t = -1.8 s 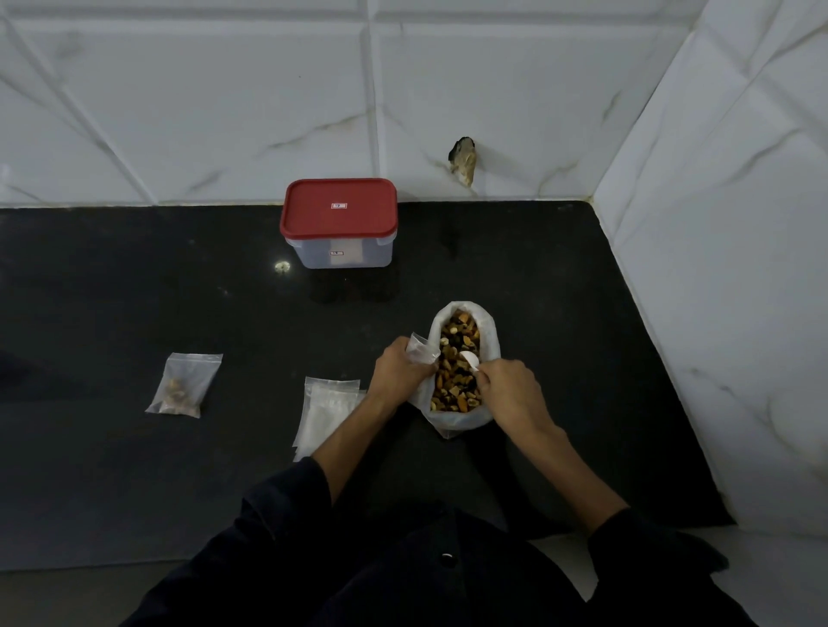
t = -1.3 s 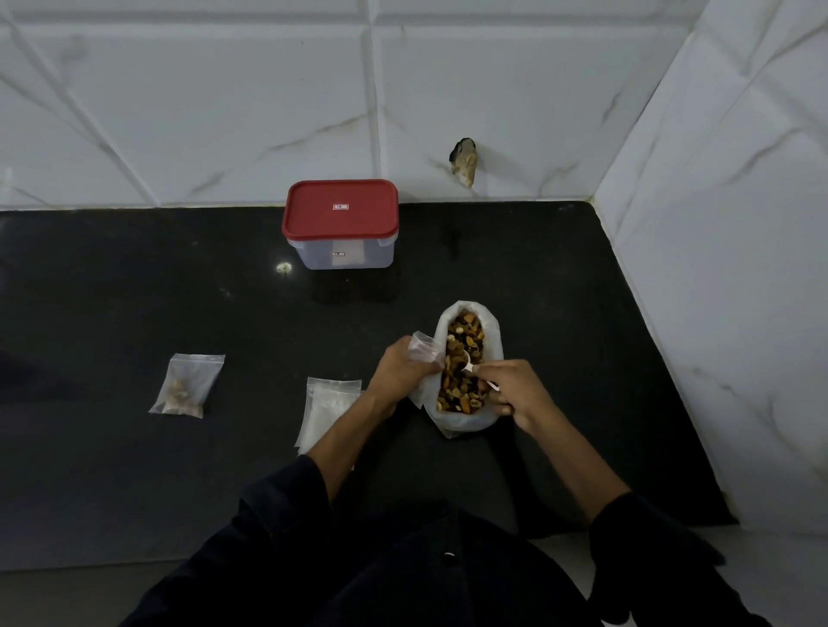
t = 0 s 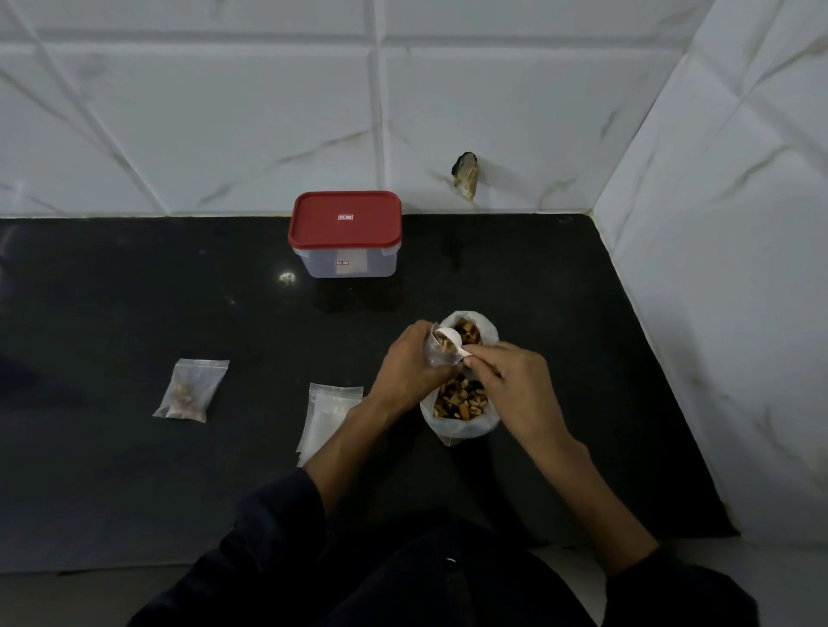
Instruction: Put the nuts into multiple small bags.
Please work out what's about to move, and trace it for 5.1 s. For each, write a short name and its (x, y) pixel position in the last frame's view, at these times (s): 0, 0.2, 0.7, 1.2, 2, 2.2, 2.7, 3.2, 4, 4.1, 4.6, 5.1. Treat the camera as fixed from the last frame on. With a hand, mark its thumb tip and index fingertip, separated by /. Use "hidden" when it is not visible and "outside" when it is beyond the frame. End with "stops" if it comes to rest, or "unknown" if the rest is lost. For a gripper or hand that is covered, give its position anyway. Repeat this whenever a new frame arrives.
white plastic measuring spoon: (461, 349) (472, 347) (471, 344) (492, 357) (494, 372) (495, 376) (496, 385) stops
small clear zip bag: (441, 352) (444, 351) (444, 350) (434, 355) (413, 366) (402, 368) (377, 349) (365, 351) (380, 354) (389, 350) (399, 366) (398, 370)
left hand: (463, 363)/(445, 336) (463, 363)/(448, 336) (465, 363)/(451, 334) (452, 368)/(439, 341) (431, 385)/(410, 328) (388, 359)/(391, 337) (350, 318)/(368, 320) (348, 324)/(361, 323) (360, 321)/(372, 321) (359, 322)/(368, 322) (364, 333)/(372, 338) (369, 338)/(378, 335)
right hand: (472, 356)/(461, 345) (483, 353)/(472, 342) (484, 354)/(476, 334) (496, 367)/(488, 358) (423, 366)/(423, 368) (419, 349)/(412, 339) (375, 349)/(380, 321) (367, 356)/(370, 354) (381, 338)/(380, 329) (390, 333)/(386, 325) (389, 341)/(385, 333) (386, 339)/(380, 334)

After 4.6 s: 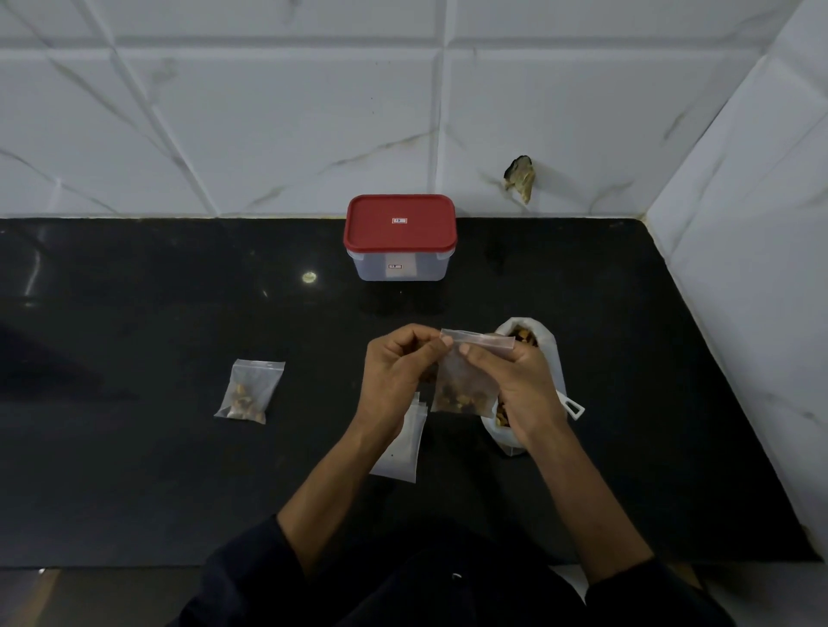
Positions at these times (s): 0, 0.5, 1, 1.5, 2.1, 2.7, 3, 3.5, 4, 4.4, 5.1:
small clear zip bag: (468, 374) (468, 378) (461, 370) (454, 368) (438, 370) (335, 390) (330, 390) stops
small clear zip bag: (402, 442) (402, 442) (402, 442) (402, 442) (402, 442) (402, 442) (402, 442) (402, 442) (391, 434) (396, 434) (445, 399)
left hand: (441, 341)/(449, 346) (447, 345)/(457, 343) (435, 340)/(446, 341) (429, 338)/(440, 339) (421, 374)/(423, 356) (308, 409)/(303, 406) (304, 404)/(299, 403) (299, 418)/(295, 415) (372, 402)/(363, 391) (395, 410)/(387, 413) (431, 375)/(435, 372)
right hand: (465, 349)/(461, 340) (464, 347)/(458, 342) (472, 345)/(469, 341) (478, 346)/(474, 343) (463, 345)/(458, 347) (354, 369)/(354, 362) (346, 368)/(344, 356) (386, 379)/(377, 361) (428, 444)/(408, 435) (431, 449)/(407, 444) (459, 371)/(442, 374)

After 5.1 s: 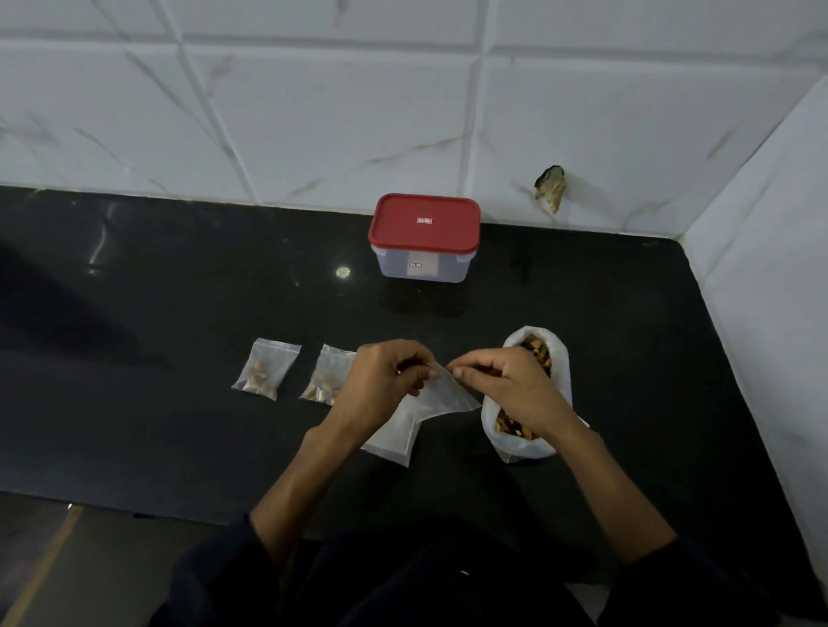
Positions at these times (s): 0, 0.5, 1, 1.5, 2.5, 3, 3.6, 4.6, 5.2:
white plastic measuring spoon: (565, 409) (565, 409) (565, 409) (565, 409) (565, 409) (553, 401) (552, 401) (543, 399) (532, 397)
small clear zip bag: (441, 394) (452, 402) (472, 389) (470, 395) (482, 397) (490, 390) (491, 387) (472, 388) (479, 391)
left hand: (431, 371)/(436, 368) (442, 378)/(460, 364) (452, 390)/(457, 384) (458, 405)/(459, 390) (504, 428)/(493, 362) (517, 418)/(499, 355) (513, 397)/(494, 355) (501, 389)/(485, 357) (512, 390)/(500, 364)
right hand: (459, 370)/(442, 371) (458, 373)/(449, 380) (470, 365)/(459, 367) (467, 383)/(461, 377) (495, 392)/(493, 389) (561, 410)/(564, 403) (564, 403)/(555, 387) (562, 410)/(546, 399) (548, 404)/(533, 392)

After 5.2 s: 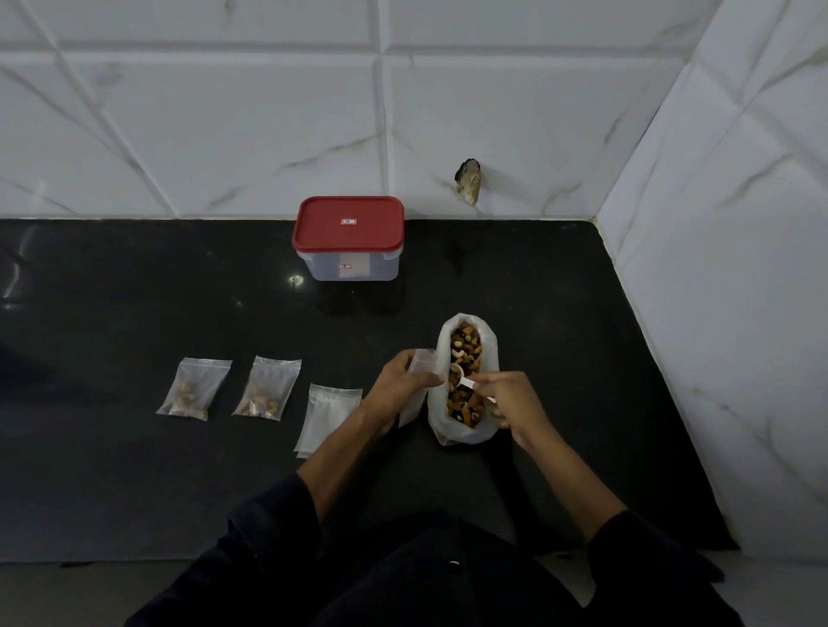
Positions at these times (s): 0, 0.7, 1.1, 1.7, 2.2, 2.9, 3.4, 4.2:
white plastic measuring spoon: (468, 383) (481, 378) (469, 358) (457, 362) (450, 360) (484, 372) (483, 388) (474, 397)
small clear zip bag: (415, 384) (415, 374) (426, 364) (428, 361) (428, 361) (415, 375) (420, 386) (411, 382)
left hand: (442, 379)/(432, 355) (433, 390)/(416, 353) (445, 382)/(425, 344) (448, 374)/(430, 340) (453, 368)/(432, 337) (437, 384)/(414, 353) (430, 386)/(414, 372) (428, 381)/(418, 371)
right hand: (479, 387)/(465, 378) (496, 388)/(479, 378) (483, 365)/(466, 353) (472, 369)/(458, 349) (478, 373)/(458, 351) (494, 378)/(481, 372) (488, 390)/(487, 397) (480, 399)/(470, 399)

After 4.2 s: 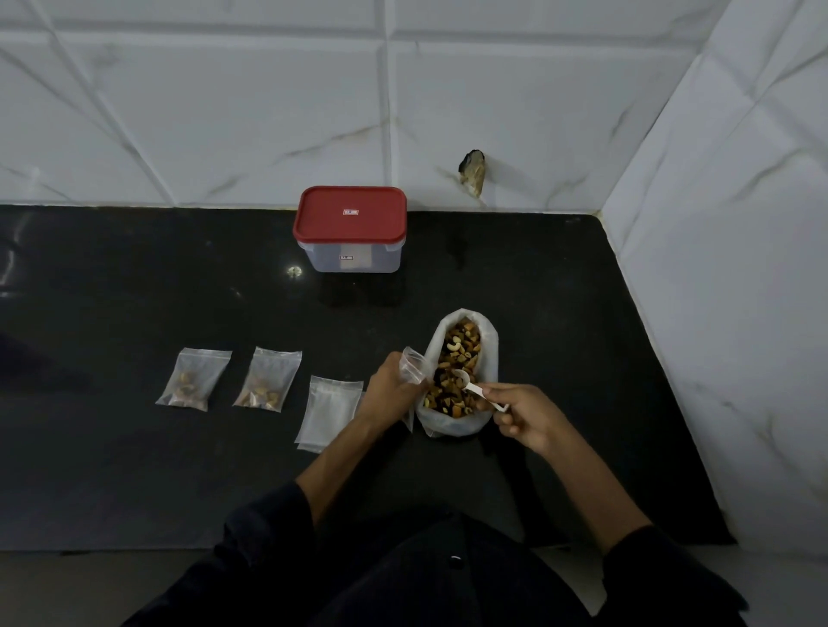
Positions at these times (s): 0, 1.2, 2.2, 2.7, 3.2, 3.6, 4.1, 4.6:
white plastic measuring spoon: (476, 390) (447, 354) (474, 383) (491, 386) stops
small clear zip bag: (413, 375) (428, 353) (412, 356) (394, 349) (370, 353) (356, 351) (369, 366) (372, 374)
left hand: (430, 374)/(420, 364) (451, 363)/(427, 339) (437, 366)/(408, 333) (427, 363)/(392, 329) (364, 342)/(373, 346) (332, 319)/(352, 345) (343, 330)/(355, 343) (351, 335)/(362, 344)
right hand: (482, 393)/(472, 393) (460, 360)/(444, 345) (480, 376)/(474, 371) (397, 365)/(397, 359) (385, 335)/(394, 305) (369, 343)/(365, 340) (371, 341)/(363, 338) (363, 344)/(359, 343)

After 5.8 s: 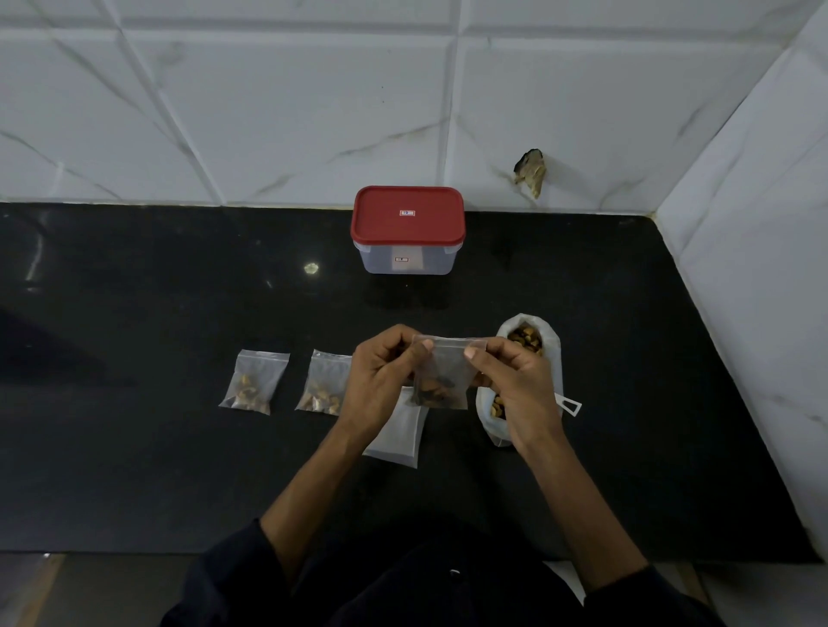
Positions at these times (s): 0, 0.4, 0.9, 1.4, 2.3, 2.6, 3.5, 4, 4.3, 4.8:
small clear zip bag: (444, 372) (444, 373) (424, 394) (342, 416) (255, 460) (251, 463) stops
small clear zip bag: (400, 430) (400, 430) (400, 430) (400, 430) (400, 430) (400, 430) (396, 422) (447, 399) (470, 372) (483, 380)
left hand: (422, 343)/(429, 357) (423, 344)/(429, 357) (402, 365)/(411, 378) (335, 442)/(339, 424) (243, 466)/(227, 460) (238, 456)/(218, 440) (381, 391)/(377, 377) (428, 381)/(432, 369) (455, 355)/(461, 342) (469, 354)/(489, 340)
right hand: (470, 353)/(467, 349) (471, 352)/(470, 355) (445, 370)/(439, 368) (359, 392)/(353, 392) (281, 436)/(283, 434) (292, 443)/(295, 424) (427, 442)/(415, 438) (480, 365)/(467, 352) (491, 352)/(472, 344) (497, 354)/(486, 359)

